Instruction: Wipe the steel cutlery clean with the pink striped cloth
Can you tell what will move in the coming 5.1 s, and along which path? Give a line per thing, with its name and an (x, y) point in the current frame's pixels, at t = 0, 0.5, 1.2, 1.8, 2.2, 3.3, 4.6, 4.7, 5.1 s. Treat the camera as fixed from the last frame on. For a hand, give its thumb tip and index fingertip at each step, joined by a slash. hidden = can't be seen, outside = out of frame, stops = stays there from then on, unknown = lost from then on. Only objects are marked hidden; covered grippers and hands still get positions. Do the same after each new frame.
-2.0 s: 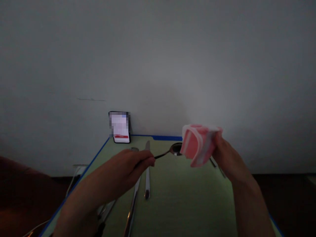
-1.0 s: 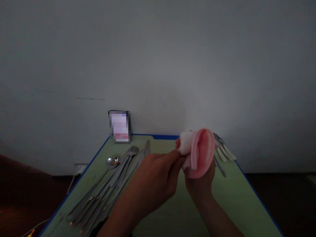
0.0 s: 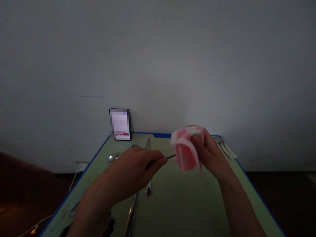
pink striped cloth: (188, 148) (189, 155) (188, 148) (175, 145) (186, 169) (183, 144) (189, 163) (187, 157) (199, 138)
steel spoon: (169, 157) (165, 156) (173, 154) (168, 146) (163, 169) (180, 147) (168, 152) (167, 149) (183, 152)
left hand: (165, 163)/(160, 170) (160, 161)/(157, 167) (170, 159)/(167, 166) (169, 152)/(166, 157) (160, 173)/(153, 182) (176, 156)/(175, 164) (148, 153)/(151, 152) (147, 151)/(149, 149) (164, 165)/(164, 168)
right hand: (194, 136)/(188, 131) (196, 145)/(183, 140) (200, 136)/(195, 144) (183, 139)/(176, 140) (183, 163)/(177, 162) (190, 143)/(186, 149) (187, 156)/(180, 154) (187, 150)/(184, 146) (209, 136)/(202, 134)

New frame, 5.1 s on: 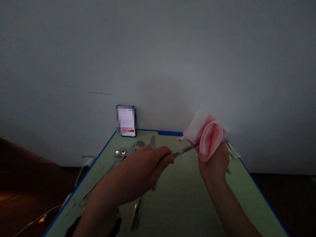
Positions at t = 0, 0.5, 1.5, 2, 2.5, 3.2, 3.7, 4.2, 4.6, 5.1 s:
pink striped cloth: (206, 135) (188, 137) (200, 135) (187, 138) (199, 133) (201, 137) (199, 139) (196, 136) (187, 138) (182, 168)
steel spoon: (190, 147) (190, 141) (186, 141) (190, 137) (190, 140) (184, 144) (181, 142) (189, 145) (189, 140) (189, 147)
left hand: (172, 159)/(171, 163) (175, 157)/(174, 160) (162, 147)/(162, 155) (178, 145)/(178, 150) (172, 157)/(171, 166) (158, 151)/(160, 156) (156, 149)/(158, 155) (167, 157)/(168, 165) (171, 154)/(166, 164) (176, 148)/(177, 149)
right hand: (216, 133)/(208, 131) (199, 133)/(187, 135) (208, 131)/(200, 135) (197, 134)/(187, 141) (209, 129)/(198, 128) (206, 130)/(201, 132) (200, 136)/(198, 132) (202, 137)/(196, 151) (192, 135)/(186, 147) (178, 164)/(183, 170)

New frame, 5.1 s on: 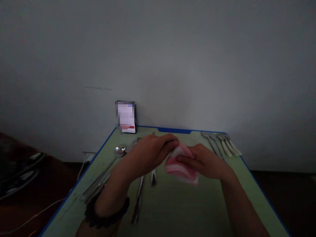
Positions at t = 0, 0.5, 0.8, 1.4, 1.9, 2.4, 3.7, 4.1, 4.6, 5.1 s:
pink striped cloth: (182, 165) (201, 164) (196, 166) (190, 174) (197, 168) (199, 171) (201, 167) (205, 164) (196, 166) (219, 171)
steel spoon: (189, 143) (189, 150) (191, 150) (188, 160) (186, 156) (188, 159) (190, 156) (188, 153) (186, 154) (200, 156)
left hand: (177, 144)/(178, 145) (170, 138)/(174, 138) (186, 154)/(186, 146) (188, 160)/(175, 159) (180, 149)/(168, 157) (181, 152)/(172, 167) (180, 160)/(173, 158) (174, 160)/(169, 151) (180, 148)/(170, 163) (178, 162)/(181, 143)
right hand: (178, 160)/(183, 167) (197, 161)/(192, 161) (190, 159)/(193, 165) (181, 168)/(184, 171) (191, 163)/(186, 164) (191, 166)/(186, 169) (193, 163)/(191, 165) (198, 162)/(196, 161) (190, 161)/(188, 162) (209, 161)/(208, 169)

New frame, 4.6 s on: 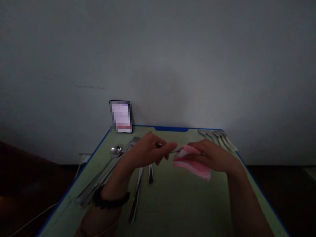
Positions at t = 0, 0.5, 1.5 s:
pink striped cloth: (192, 163) (214, 166) (197, 163)
steel spoon: (182, 151) (195, 153) (195, 156)
left hand: (175, 146)/(166, 161) (174, 160)/(176, 141) (185, 170)/(176, 154)
right hand: (186, 158)/(184, 159) (204, 157)/(203, 165) (189, 158)/(190, 163)

